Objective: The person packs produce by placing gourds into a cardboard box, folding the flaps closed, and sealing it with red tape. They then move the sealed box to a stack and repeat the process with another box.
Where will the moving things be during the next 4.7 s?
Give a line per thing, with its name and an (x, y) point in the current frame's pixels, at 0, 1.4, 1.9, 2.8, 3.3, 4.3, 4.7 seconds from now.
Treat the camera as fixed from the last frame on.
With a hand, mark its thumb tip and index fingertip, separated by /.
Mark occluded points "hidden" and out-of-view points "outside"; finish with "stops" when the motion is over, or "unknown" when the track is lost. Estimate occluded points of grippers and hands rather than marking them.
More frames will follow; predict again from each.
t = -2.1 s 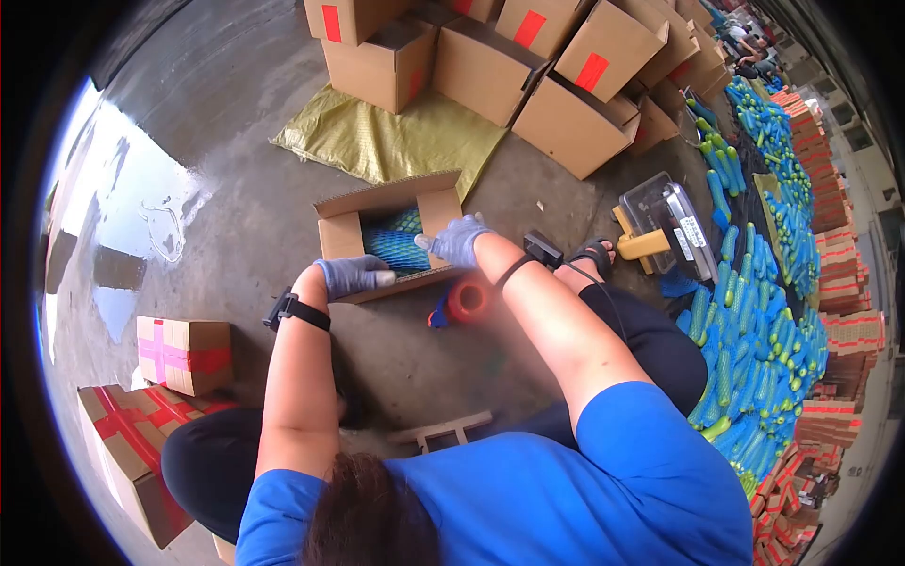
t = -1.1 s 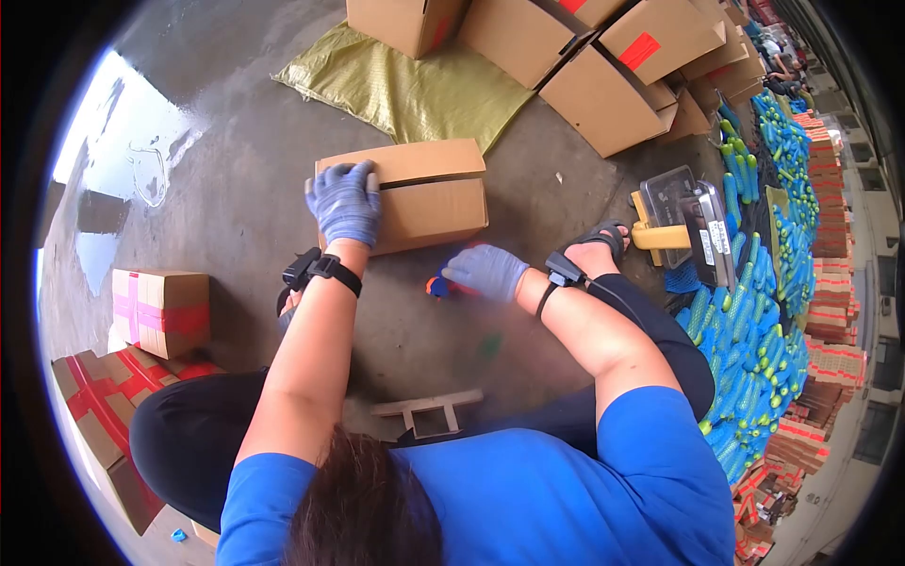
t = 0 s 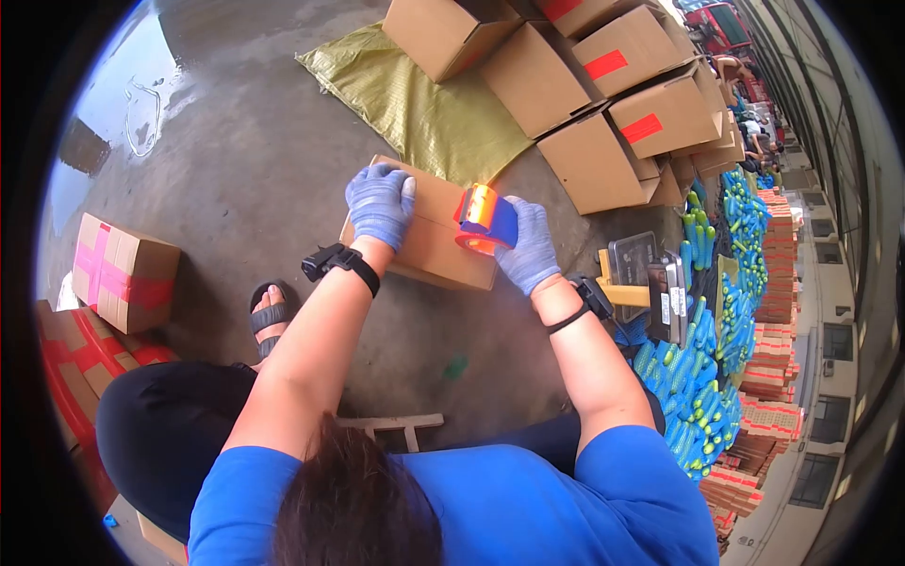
cardboard box sealed with red tape: (421, 226) (409, 224) (409, 224) (409, 224) (409, 224) (434, 227) (443, 229)
blue tape dispenser with red tape: (485, 221) (496, 233) (499, 241) (498, 243) (442, 216) (461, 211) (575, 274)
left hand: (414, 182)/(405, 181) (300, 130)/(319, 138) (480, 217)/(480, 234) (480, 217)/(475, 226) (300, 171)/(300, 179) (415, 196)/(418, 169) (424, 207)/(423, 165)
right hand: (487, 224)/(497, 209) (491, 261)/(506, 218) (510, 262)/(522, 230) (502, 277)/(515, 232) (470, 244)/(453, 215) (466, 243)/(442, 207) (590, 295)/(573, 275)

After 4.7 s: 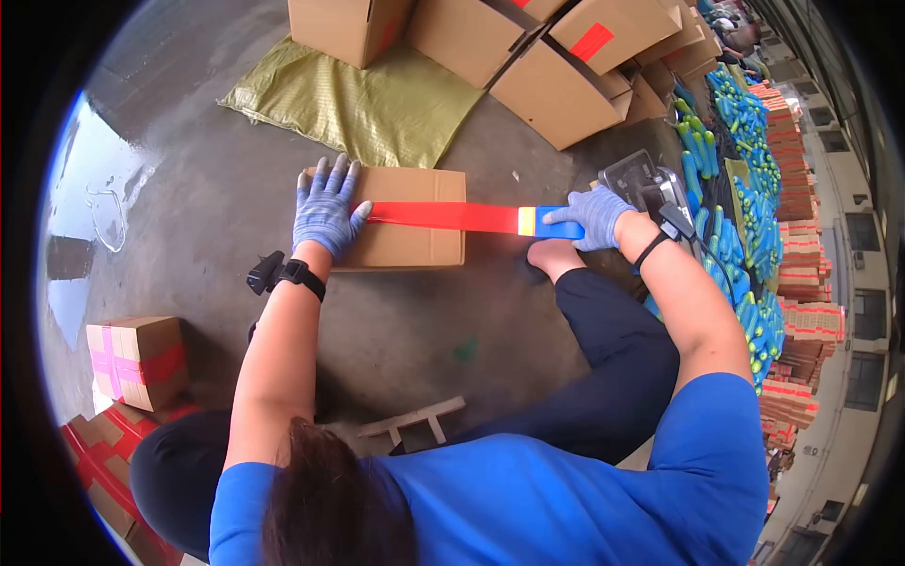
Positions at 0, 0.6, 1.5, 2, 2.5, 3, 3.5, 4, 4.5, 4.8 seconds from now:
cardboard box sealed with red tape: (392, 218) (381, 218) (404, 264) (404, 264) (419, 273) (388, 271) (344, 259) (311, 246) (276, 236) (276, 238)
blue tape dispenser with red tape: (549, 224) (481, 304) (475, 277) (480, 284) (493, 283) (420, 265) (353, 252) (390, 258) (290, 241) (342, 255)
left hand: (366, 202)/(352, 161) (423, 185)/(415, 149) (455, 249)/(463, 271) (316, 213)/(314, 222) (383, 250)/(398, 253) (368, 210)/(361, 212) (342, 182)/(325, 193) (283, 187)/(278, 193) (266, 190)/(231, 168) (256, 188)/(231, 168)
right hand: (577, 240)/(554, 222) (472, 298)/(459, 291) (506, 318)/(501, 286) (506, 316)/(489, 285) (513, 303)/(483, 279) (453, 299)/(423, 268) (374, 282)/(349, 251) (400, 278)/(382, 258) (311, 270)/(279, 237) (349, 270)/(331, 253)

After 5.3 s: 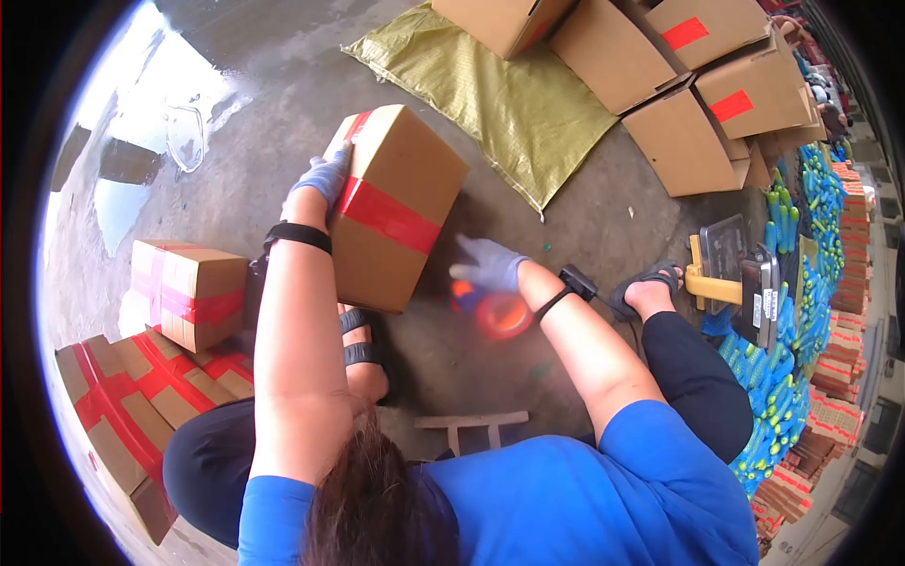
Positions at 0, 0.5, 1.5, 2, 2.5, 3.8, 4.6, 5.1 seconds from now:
cardboard box sealed with red tape: (392, 207) (332, 143) (138, 296) stops
blue tape dispenser with red tape: (492, 307) (521, 319) stops
cardboard box sealed with red tape: (683, 141) (683, 141) (683, 141) (684, 143) (673, 159) (468, 218) (487, 223) (481, 233)
left hand: (344, 144)/(320, 161) (278, 130)/(207, 150) (265, 17)/outside (599, 112)/(593, 102) (604, 133)/(604, 128) (396, 242)/(386, 223) (390, 244)/(377, 220) (464, 274)/(444, 273)
right hand: (456, 296)/(454, 259) (324, 145)/(289, 152) (540, 166)/(542, 129) (707, 163)/(731, 140) (684, 168)/(692, 161) (643, 217)/(640, 177) (606, 226)/(589, 224) (506, 252)/(508, 263)

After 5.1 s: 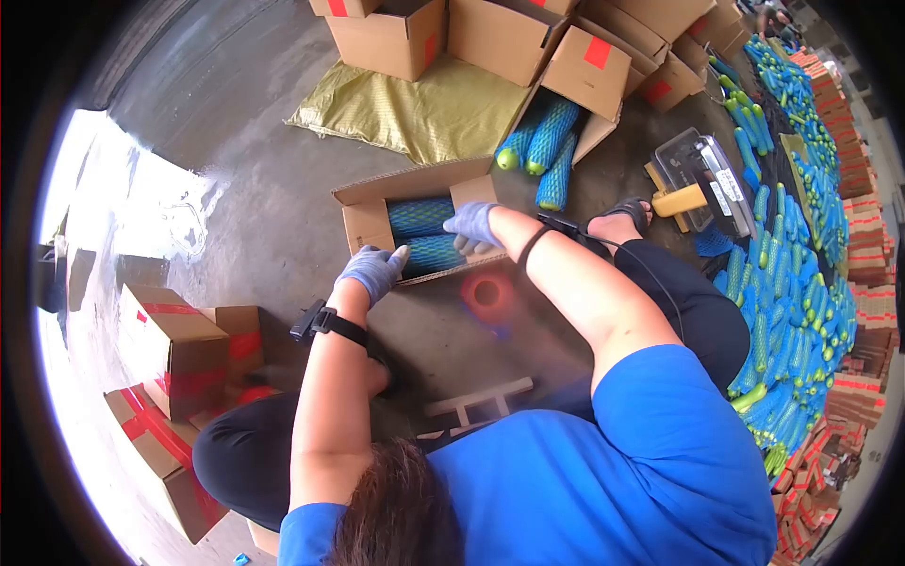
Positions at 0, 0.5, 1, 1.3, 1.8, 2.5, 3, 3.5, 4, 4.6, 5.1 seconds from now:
blue tape dispenser with red tape: (488, 300) (488, 300) (487, 301) (486, 308) (497, 321) (463, 198) (462, 206) (441, 211) (442, 222) (491, 199) (520, 212)
cardboard box sealed with red tape: (420, 222) (420, 219) (429, 227) (427, 229) (420, 231) (409, 233) (393, 238) (393, 238) (391, 231) (415, 224) (434, 219)
left hand: (401, 253)/(391, 260) (406, 205)/(397, 162) (403, 232)/(395, 209) (397, 225)/(383, 201) (398, 222)/(389, 200) (391, 221)/(391, 212) (392, 200)/(414, 213) (297, 254)/(307, 260) (351, 252)/(338, 239) (385, 200)/(379, 178) (390, 202)/(379, 180)
right hand: (439, 228)/(449, 238) (463, 236)/(460, 235) (501, 311)/(487, 308) (487, 297)/(464, 279) (480, 306)/(472, 306) (461, 200)/(455, 181) (458, 232)/(436, 186) (447, 231)/(418, 211) (438, 232)/(411, 220) (508, 211)/(479, 191) (525, 215)/(504, 206)

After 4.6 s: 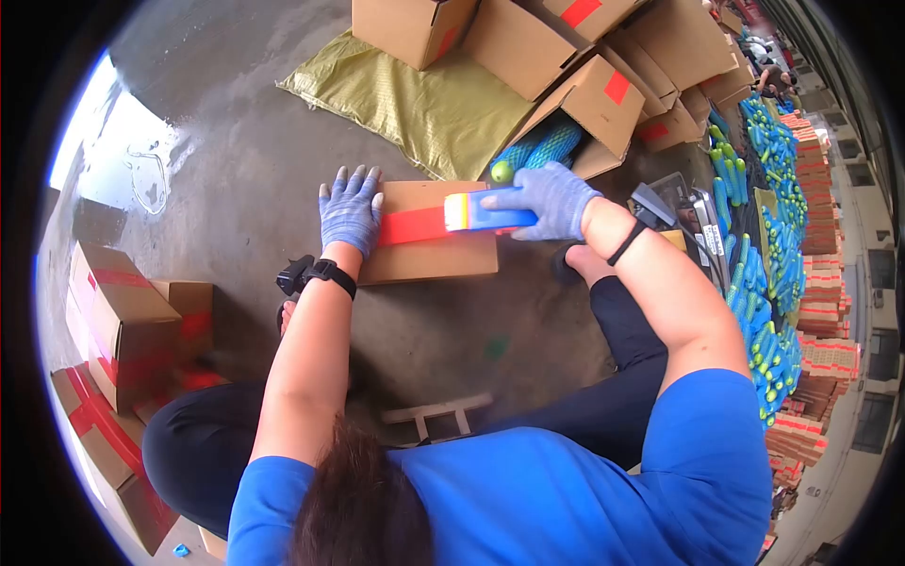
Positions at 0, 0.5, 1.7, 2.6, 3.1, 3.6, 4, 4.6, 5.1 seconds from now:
blue tape dispenser with red tape: (486, 212) (507, 227) (518, 275) (496, 288) (511, 286) (412, 247) (484, 264) (422, 251) (306, 213)
cardboard box sealed with red tape: (421, 232) (439, 228) (431, 278) (416, 269) (442, 268) (414, 260) (404, 250) (349, 229) (301, 217)
left hand: (378, 194)/(375, 168) (382, 197)/(374, 171) (417, 206)/(428, 240) (329, 223)/(326, 231) (406, 243)/(415, 240) (406, 204)/(404, 190) (376, 198)/(368, 183) (336, 173)/(332, 182) (306, 163)/(286, 176)
right hand: (513, 233)/(486, 206) (517, 235)/(496, 221) (533, 308)/(537, 268) (514, 315)/(500, 285) (516, 311)/(499, 285) (434, 279)/(410, 248) (497, 285)/(476, 271) (447, 280)/(426, 255) (325, 247)/(305, 212)

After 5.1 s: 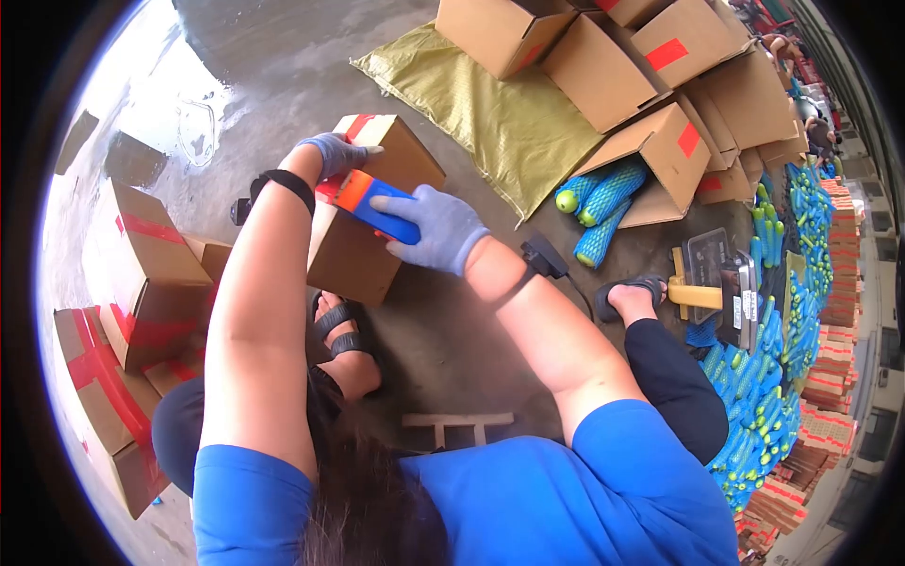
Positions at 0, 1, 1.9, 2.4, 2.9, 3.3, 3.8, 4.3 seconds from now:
blue tape dispenser with red tape: (378, 207) (460, 299) stops
cardboard box sealed with red tape: (371, 209) (376, 206) hidden outside (247, 536) (244, 550) outside hidden
left hand: (382, 154)/(354, 160) (316, 162)/(304, 183) unknown
right hand: (394, 247)/(379, 207) (409, 245)/(415, 226) unknown

